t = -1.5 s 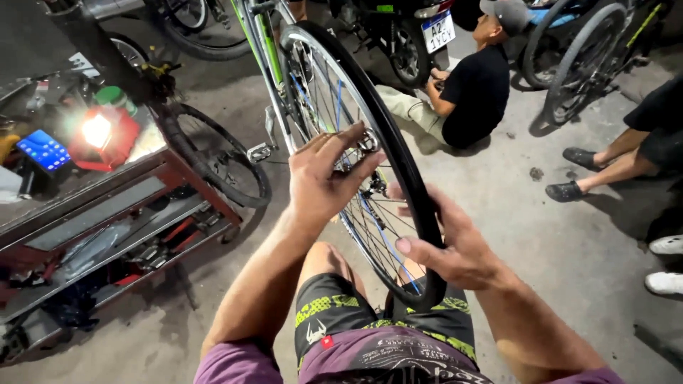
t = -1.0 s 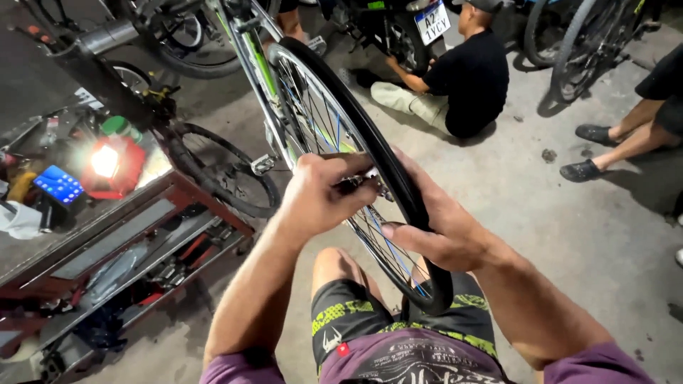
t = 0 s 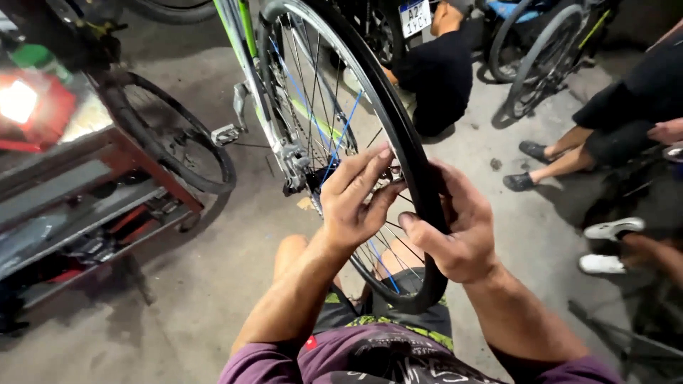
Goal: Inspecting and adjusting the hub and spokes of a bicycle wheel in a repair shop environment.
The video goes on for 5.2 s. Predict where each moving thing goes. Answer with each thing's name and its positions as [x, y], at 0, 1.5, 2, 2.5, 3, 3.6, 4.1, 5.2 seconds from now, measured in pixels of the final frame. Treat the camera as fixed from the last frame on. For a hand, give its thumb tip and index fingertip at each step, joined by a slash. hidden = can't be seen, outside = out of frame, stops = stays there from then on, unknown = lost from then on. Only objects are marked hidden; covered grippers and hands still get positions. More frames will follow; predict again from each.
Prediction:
bicycle wheel with black tire and blue spokes: [350, 149] [345, 156] [355, 179] [357, 169] [346, 168] [342, 166] [346, 164] [335, 176]
round silver spoke wrench: [393, 171] [377, 167] [379, 164] [386, 174] [388, 176] [401, 192] [391, 197] [392, 234]
left hand: [403, 180]/[388, 152] [394, 180]/[374, 152] [391, 184]/[385, 148] [401, 192]/[389, 161] [385, 185]/[381, 152] [391, 180]/[410, 152] [385, 203]/[403, 172] [408, 241]/[401, 213]
right hand: [403, 216]/[416, 159] [403, 217]/[399, 176] [398, 226]/[389, 173] [395, 231]/[396, 156] [393, 229]/[401, 174] [407, 199]/[390, 175] [391, 191]/[395, 184] [395, 207]/[391, 156]

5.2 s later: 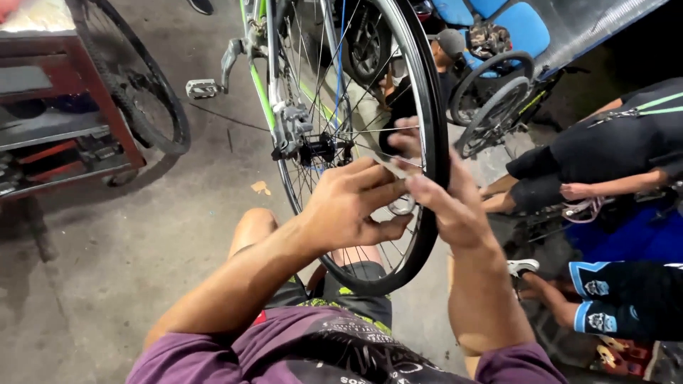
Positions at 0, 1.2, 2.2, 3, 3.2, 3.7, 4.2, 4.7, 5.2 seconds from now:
bicycle wheel with black tire and blue spokes: [361, 137] [393, 120] [354, 128] [385, 125] [397, 121] [389, 118] [382, 124] [365, 128] [358, 120]
round silver spoke wrench: [400, 203] hidden [403, 125] [383, 201] [394, 160] [399, 163] [392, 161] [399, 179] [389, 130]
left hand: [412, 212]/[414, 183] [395, 163]/[394, 159] [392, 128]/[402, 110] [396, 213]/[398, 184] [404, 180]/[397, 144] [409, 180]/[405, 154] [386, 164]/[398, 154] [402, 199]/[406, 164] [397, 144]/[390, 121]
right hand: [414, 175]/[417, 131] [398, 219]/[417, 166] [426, 181]/[437, 124] [399, 185]/[405, 131] [394, 202]/[401, 147] [397, 209]/[413, 158] [390, 209]/[418, 153] [411, 209]/[437, 150] [397, 176]/[401, 140]

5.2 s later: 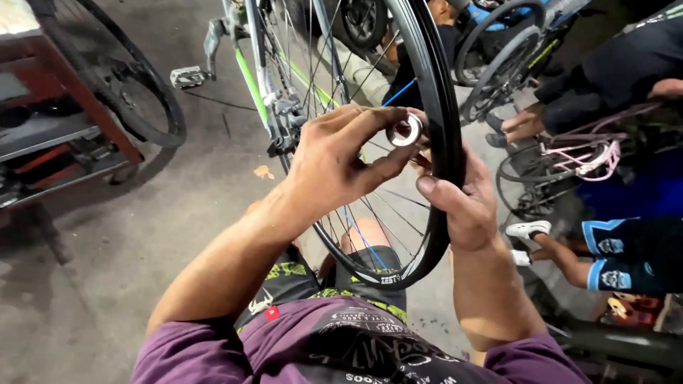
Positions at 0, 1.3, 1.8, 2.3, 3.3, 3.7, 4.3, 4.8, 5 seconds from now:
bicycle wheel with black tire and blue spokes: [365, 117] [362, 110] [387, 170] [395, 178] [410, 124] [397, 116] [385, 116] [399, 125] [386, 123]
round silver spoke wrench: [403, 129] [419, 143] [412, 149] [406, 154] [405, 150] [386, 176] [392, 182] [393, 193] [393, 197]
left hand: [413, 145]/[404, 119] [411, 160]/[421, 136] [407, 149]/[409, 149] [411, 176]/[404, 148] [419, 162]/[407, 140] [390, 188]/[391, 167] [395, 186]/[403, 172] [409, 225]/[405, 199] [404, 211]/[404, 179]
right hand: [415, 180]/[417, 137] [434, 198]/[444, 163] [428, 195]/[435, 145] [404, 205]/[435, 144] [427, 231]/[444, 159] [408, 229]/[430, 166] [399, 227]/[423, 180] [415, 200]/[425, 125] [400, 191]/[400, 121]

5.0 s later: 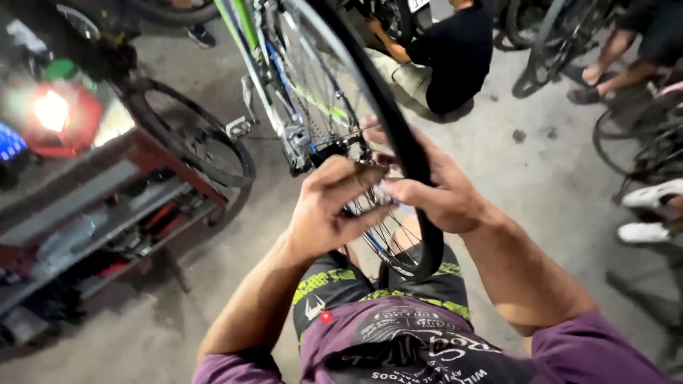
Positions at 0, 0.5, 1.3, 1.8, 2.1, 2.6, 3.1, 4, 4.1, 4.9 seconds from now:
bicycle wheel with black tire and blue spokes: [352, 128] [345, 137] [355, 121] [360, 117] [376, 124] [356, 147] [350, 145] [369, 150] [369, 150] [347, 151]
round silver spoke wrench: [381, 192] [361, 143] [384, 151] [382, 161] [380, 166] [378, 175] [388, 187] hidden hidden [375, 171]
left hand: [395, 204]/[387, 174] [380, 159]/[354, 135] [399, 166]/[378, 152] [375, 163]/[378, 162] [401, 167]/[405, 163] [375, 179]/[395, 161] [384, 178]/[378, 196] [411, 244]/[399, 241] [409, 245]/[398, 243] [387, 184]/[371, 158]
right hand: [380, 186]/[368, 122] [389, 197]/[386, 138] [394, 203]/[391, 141] [394, 223]/[400, 158] [430, 185]/[412, 154] [407, 162]/[405, 170] [394, 233]/[400, 200] [390, 224]/[389, 186] [390, 224]/[390, 185] [400, 207]/[400, 177]

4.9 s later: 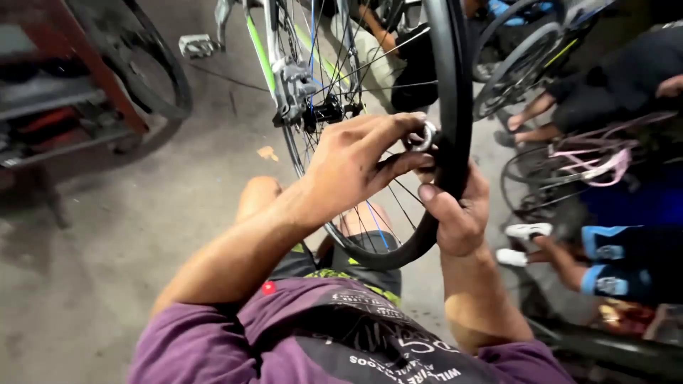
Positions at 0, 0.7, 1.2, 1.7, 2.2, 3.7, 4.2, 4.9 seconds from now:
bicycle wheel with black tire and blue spokes: [376, 107] [373, 103] [378, 102] [411, 92] [404, 84] [363, 89] [373, 91] [374, 92]
round silver spoke wrench: [420, 137] [429, 135] [426, 147] [412, 185] [417, 145] [404, 93] [414, 96] [420, 106]
left hand: [429, 155]/[421, 121] [436, 120]/[443, 119] [439, 129]/[446, 133] [416, 203]/[424, 171] [422, 158]/[419, 132] [407, 117]/[408, 82] [425, 119]/[419, 85] [420, 95]/[432, 97]
right hand: [416, 185]/[424, 153] [428, 186]/[459, 134] [426, 193]/[460, 152] [427, 183]/[436, 110] [407, 215]/[414, 142] [418, 173]/[421, 135] [416, 174]/[428, 111] [424, 180]/[452, 110]

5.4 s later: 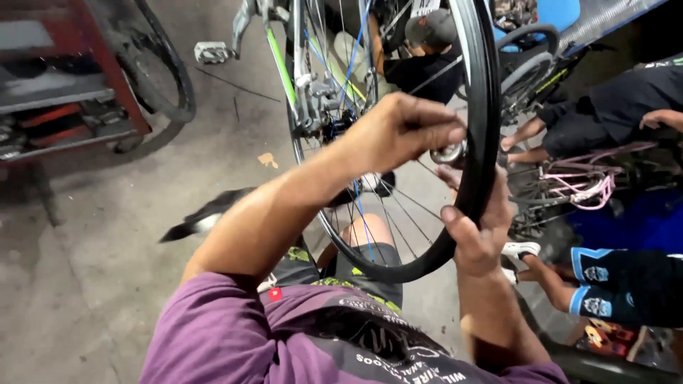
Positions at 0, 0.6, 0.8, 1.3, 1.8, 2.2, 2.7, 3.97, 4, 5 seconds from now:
bicycle wheel with black tire and blue spokes: [393, 117] [399, 110] [403, 107] [422, 110] [433, 103] [447, 107] [404, 112] [417, 99] [422, 97] [451, 100]
round silver spoke wrench: [447, 150] [435, 120] [447, 116] [445, 139] [408, 151] [423, 178] [438, 125] [445, 136] [442, 136] hidden
left hand: [470, 136]/[472, 140] [445, 146]/[443, 98] [455, 139]/[455, 93] [451, 156]/[462, 127] [407, 149]/[412, 133] [429, 213]/[436, 174] [448, 147]/[442, 112] [443, 142]/[450, 126] [440, 139]/[446, 126] [406, 142]/[392, 152]
right hand: [443, 212]/[477, 154] [445, 191]/[454, 144] [448, 188]/[458, 197] [430, 214]/[468, 134] [431, 219]/[467, 152] [452, 193]/[470, 120] [432, 181]/[446, 124] [432, 201]/[463, 137] [434, 199]/[467, 135] [444, 217]/[441, 195]

